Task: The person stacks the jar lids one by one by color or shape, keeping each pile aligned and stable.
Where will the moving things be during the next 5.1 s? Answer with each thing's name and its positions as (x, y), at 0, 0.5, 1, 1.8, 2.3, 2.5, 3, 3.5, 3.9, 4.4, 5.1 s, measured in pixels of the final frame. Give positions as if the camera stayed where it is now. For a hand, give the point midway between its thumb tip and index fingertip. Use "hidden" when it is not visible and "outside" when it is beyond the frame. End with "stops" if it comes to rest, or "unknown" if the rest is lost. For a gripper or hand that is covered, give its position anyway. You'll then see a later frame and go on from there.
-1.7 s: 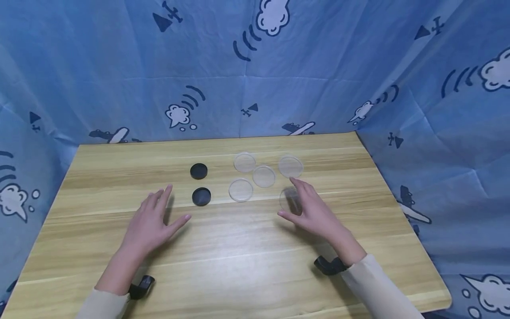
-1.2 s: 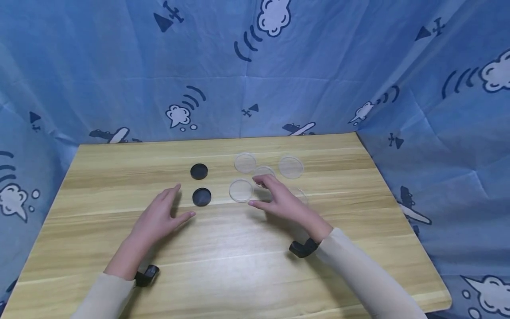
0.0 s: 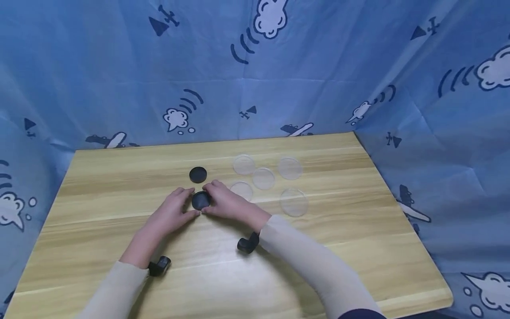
black jar lid: (198, 175) (198, 175) (198, 175) (198, 175) (198, 175) (198, 175) (198, 175) (199, 174) (199, 174) (196, 177) (193, 187)
left hand: (204, 199) (208, 202) (207, 205) (198, 185) (202, 174) (203, 173) (206, 173) (207, 174) (207, 174) (205, 177) (202, 187)

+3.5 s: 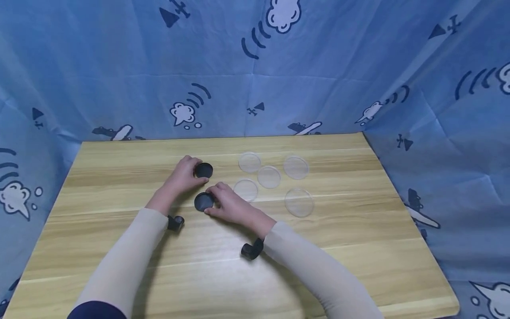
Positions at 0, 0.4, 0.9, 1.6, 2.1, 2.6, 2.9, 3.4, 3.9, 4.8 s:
black jar lid: (204, 170) (204, 170) (201, 173) (198, 183) (200, 195) (203, 199) stops
left hand: (213, 170) (212, 170) (210, 173) (207, 183) (209, 196) (213, 200) stops

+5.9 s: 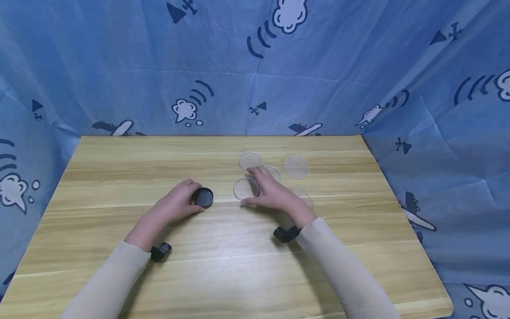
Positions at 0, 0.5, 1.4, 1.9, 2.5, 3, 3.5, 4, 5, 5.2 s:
right hand: (253, 185) (253, 188) (253, 191) (253, 195) (254, 196) (253, 196) (252, 195) (273, 177) (278, 178) (278, 178)

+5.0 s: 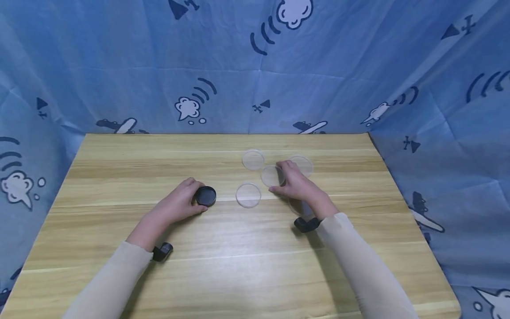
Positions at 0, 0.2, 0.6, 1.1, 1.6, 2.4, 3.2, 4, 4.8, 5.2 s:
clear plastic lid: (273, 176) (272, 176) (272, 177) (269, 181) (258, 189) (250, 193) stops
right hand: (282, 176) (282, 176) (282, 177) (278, 181) (267, 189) (258, 194) stops

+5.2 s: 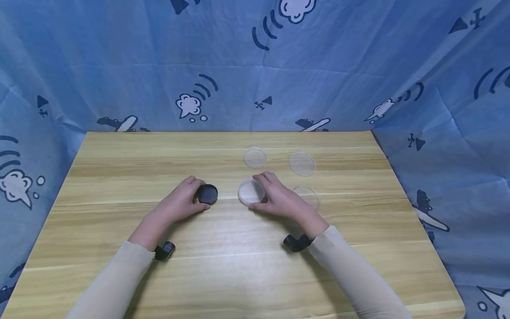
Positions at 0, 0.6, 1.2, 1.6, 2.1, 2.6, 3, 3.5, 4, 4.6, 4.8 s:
clear plastic lid: (255, 158) (255, 158) (255, 158) (255, 158) (259, 161) (255, 174) (252, 187) stops
right hand: (260, 191) (271, 162) (265, 157) (264, 157) (268, 160) (264, 175) (261, 188) stops

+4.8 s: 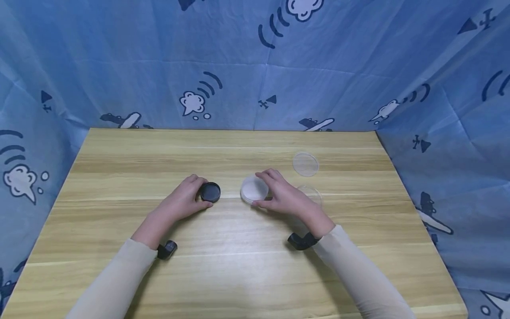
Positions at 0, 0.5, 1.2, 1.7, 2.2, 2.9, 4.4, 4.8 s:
large clear plastic lid: (311, 195) (311, 195) (311, 195) (311, 195) (307, 199) (297, 193) stops
right hand: (263, 189) (263, 189) (287, 181) (316, 196) (315, 198) (306, 193) (317, 163) (315, 164)

